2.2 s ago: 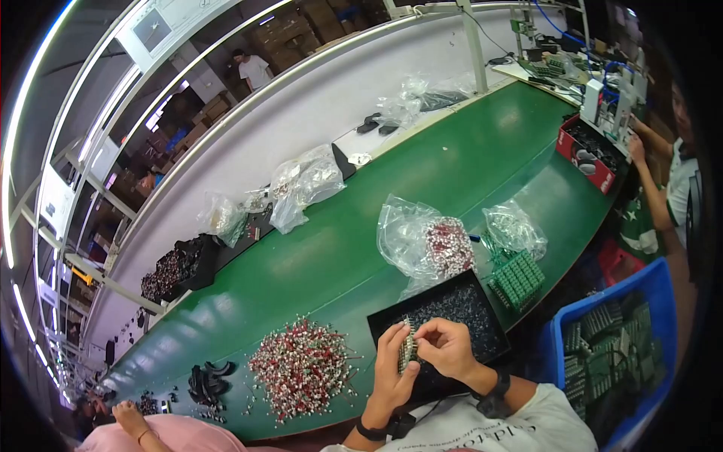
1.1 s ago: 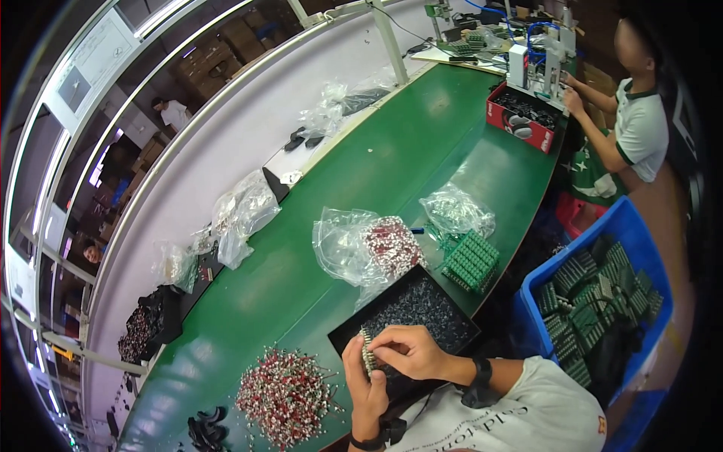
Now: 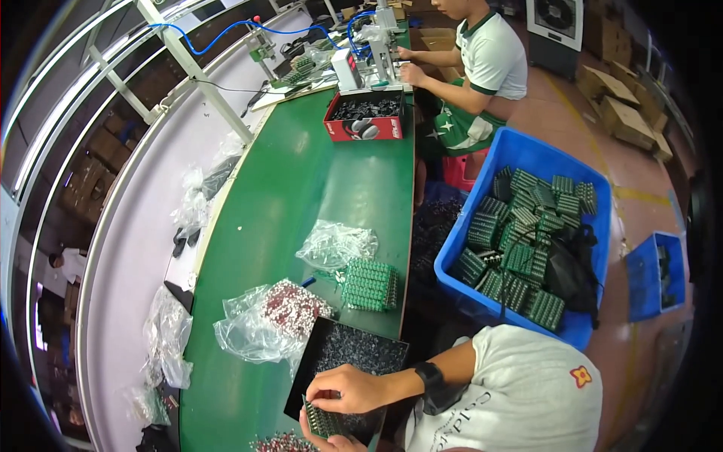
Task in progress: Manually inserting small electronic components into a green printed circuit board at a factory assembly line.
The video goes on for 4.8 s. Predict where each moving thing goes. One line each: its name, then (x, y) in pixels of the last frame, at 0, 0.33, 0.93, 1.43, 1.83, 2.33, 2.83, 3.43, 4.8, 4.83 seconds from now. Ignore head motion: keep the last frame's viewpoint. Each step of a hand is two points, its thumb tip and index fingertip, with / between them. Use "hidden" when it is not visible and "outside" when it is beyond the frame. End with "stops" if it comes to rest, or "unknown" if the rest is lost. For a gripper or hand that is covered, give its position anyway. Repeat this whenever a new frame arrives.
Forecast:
green printed circuit board: (323, 420) (319, 426) (315, 425) (322, 423) (311, 431) (321, 430) (313, 419) (319, 422) (312, 427) (312, 426)
left hand: (334, 440)/(306, 406) (316, 449)/(294, 418) outside/(292, 415) (319, 448)/(303, 411) outside/(287, 425) outside/(300, 424) (289, 444)/(289, 403) (317, 447)/(299, 413) (320, 449)/(289, 421) (323, 448)/(290, 420)
right hand: (317, 403)/(312, 398) (312, 405)/(310, 400) (315, 394)/(306, 391) (320, 392)/(316, 390) (319, 399)/(312, 395) (312, 410)/(310, 405) (330, 384)/(328, 381) (324, 398)/(319, 393) (318, 412)/(308, 408) (318, 412)/(308, 408)

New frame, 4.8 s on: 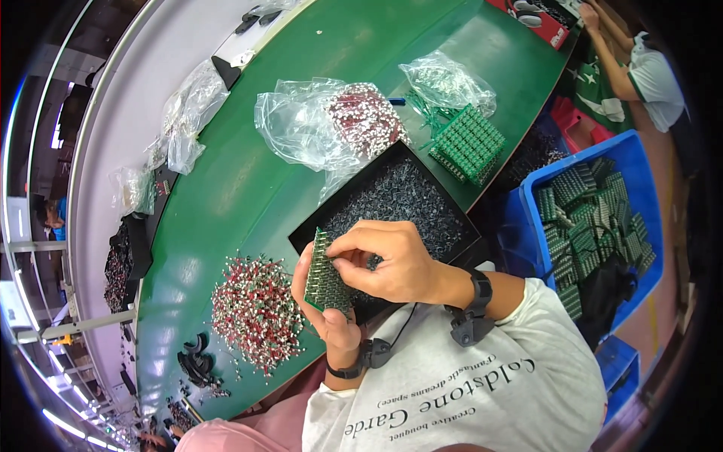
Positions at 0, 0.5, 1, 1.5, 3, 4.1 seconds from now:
left hand: (327, 317)/(298, 254) (356, 311)/(317, 255) (304, 312)/(288, 252) (337, 308)/(302, 245) (306, 315)/(283, 252) (322, 314)/(294, 249)
right hand: (342, 261)/(335, 251) (348, 256)/(344, 247) (347, 254)/(341, 245) (348, 250)/(340, 241) (352, 262)/(350, 253) (334, 281)/(328, 273)

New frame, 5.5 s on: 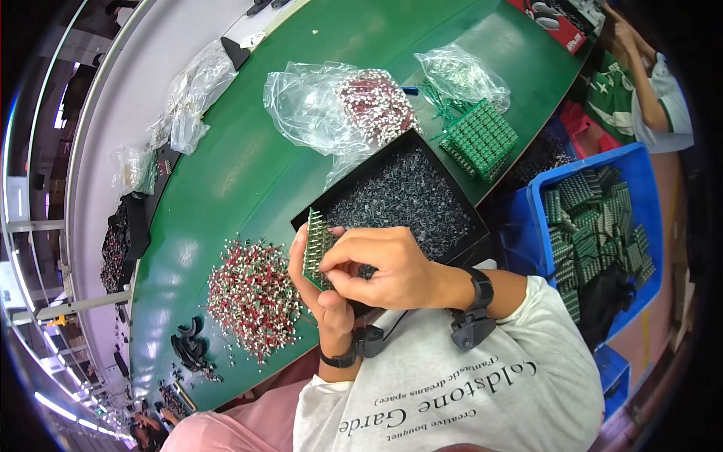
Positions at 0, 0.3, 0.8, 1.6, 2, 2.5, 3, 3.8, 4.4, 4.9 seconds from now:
green printed circuit board: (317, 252) (312, 258) (314, 256) (301, 286) (297, 291) (285, 286) (323, 283) (326, 262) (330, 262) (324, 264)
left hand: (324, 307)/(296, 234) (309, 309)/(287, 235) (313, 307)/(284, 236) (274, 328)/(278, 253) (269, 332)/(269, 263) (248, 321)/(261, 256) (294, 332)/(293, 252) (302, 313)/(300, 237) (327, 323)/(302, 238) (324, 321)/(296, 242)
right hand: (336, 275)/(330, 271) (345, 260)/(346, 256) (353, 268)/(351, 263) (416, 342)/(411, 340) (431, 258)/(431, 252) (461, 253)/(458, 239) (360, 265)/(355, 259) (360, 242)/(356, 235) (355, 244)/(348, 235) (347, 250)/(339, 241)

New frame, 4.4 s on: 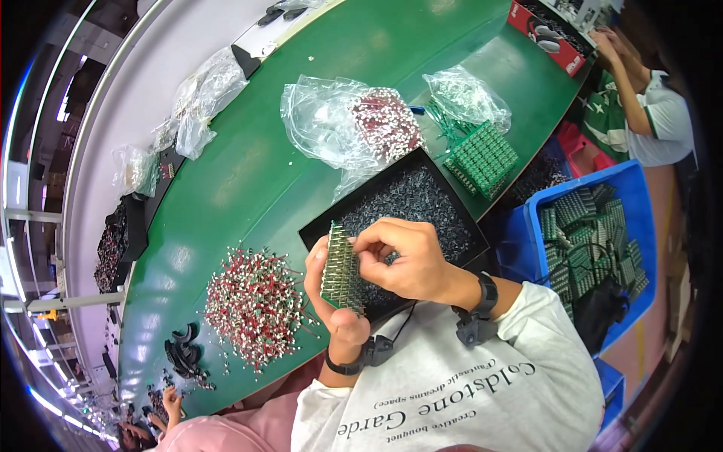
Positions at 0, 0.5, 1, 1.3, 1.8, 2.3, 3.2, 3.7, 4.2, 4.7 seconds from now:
green printed circuit board: (341, 270) (336, 271) (334, 272) (325, 275) (331, 276) (322, 277) (329, 272) (320, 275) (328, 267) (321, 267)
left hand: (338, 329)/(313, 246) (336, 326)/(308, 250) (331, 331)/(304, 250) (318, 333)/(297, 254) (331, 334)/(304, 254) (312, 330)/(292, 254) (326, 326)/(302, 252) (309, 322)/(291, 250) (332, 320)/(302, 247) (309, 317)/(290, 243)
right hand: (364, 254)/(358, 245) (356, 259)/(350, 251) (355, 267)/(350, 260) (367, 262)/(363, 256) (352, 276)/(344, 269) (361, 272)/(359, 266) (352, 286)/(346, 281) (364, 275)/(360, 267) (353, 288)/(346, 283) (362, 268)/(361, 262)

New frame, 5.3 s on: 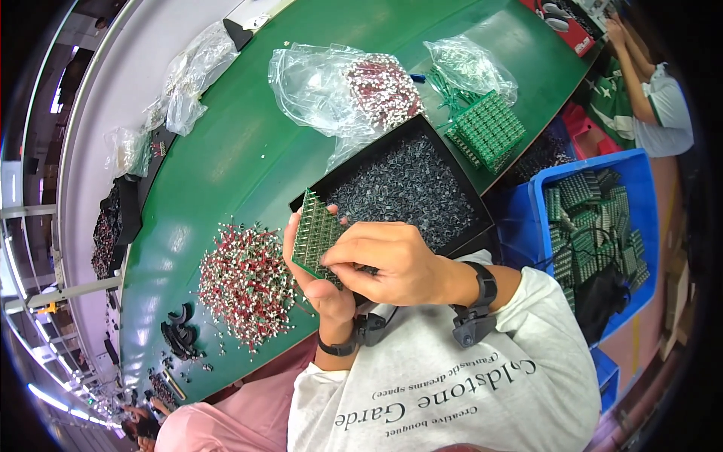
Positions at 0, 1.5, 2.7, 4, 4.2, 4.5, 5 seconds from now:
green printed circuit board: (316, 237) (299, 246) (300, 251) (300, 251) (301, 249) (302, 247) (296, 249)
left hand: (308, 298)/(288, 213) (262, 291)/(267, 219) (274, 299)/(273, 223) (283, 294)/(276, 226) (283, 292)/(278, 223) (287, 293)/(279, 224) (271, 290)/(272, 224)
right hand: (339, 265)/(331, 258) (345, 229)/(338, 222) (345, 242)/(334, 232) (335, 250)/(328, 243) (340, 247)/(335, 241) (338, 246)/(329, 242) (363, 231)/(363, 225)

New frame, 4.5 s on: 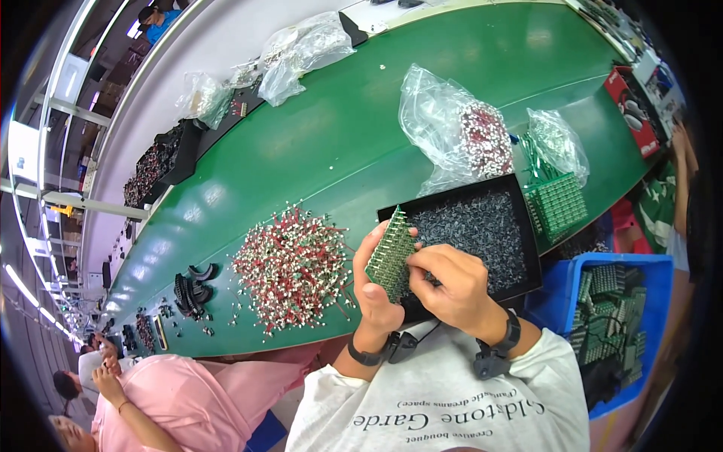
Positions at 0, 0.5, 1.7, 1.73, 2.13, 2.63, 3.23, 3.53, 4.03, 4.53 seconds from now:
left hand: (366, 292)/(371, 227) (349, 285)/(363, 224) (369, 290)/(376, 223) (369, 289)/(377, 223) (344, 283)/(353, 220) (357, 291)/(363, 223) (360, 282)/(370, 219) (372, 284)/(366, 219) (358, 281)/(362, 219) (364, 282)/(362, 220)
right hand: (417, 264)/(415, 258) (440, 259)/(444, 253) (418, 274)/(418, 267) (417, 273)/(417, 267) (446, 258)/(448, 255) (404, 276)/(402, 268) (409, 274)/(406, 262) (409, 278)/(407, 270) (419, 276)/(417, 271) (410, 280)/(407, 275)

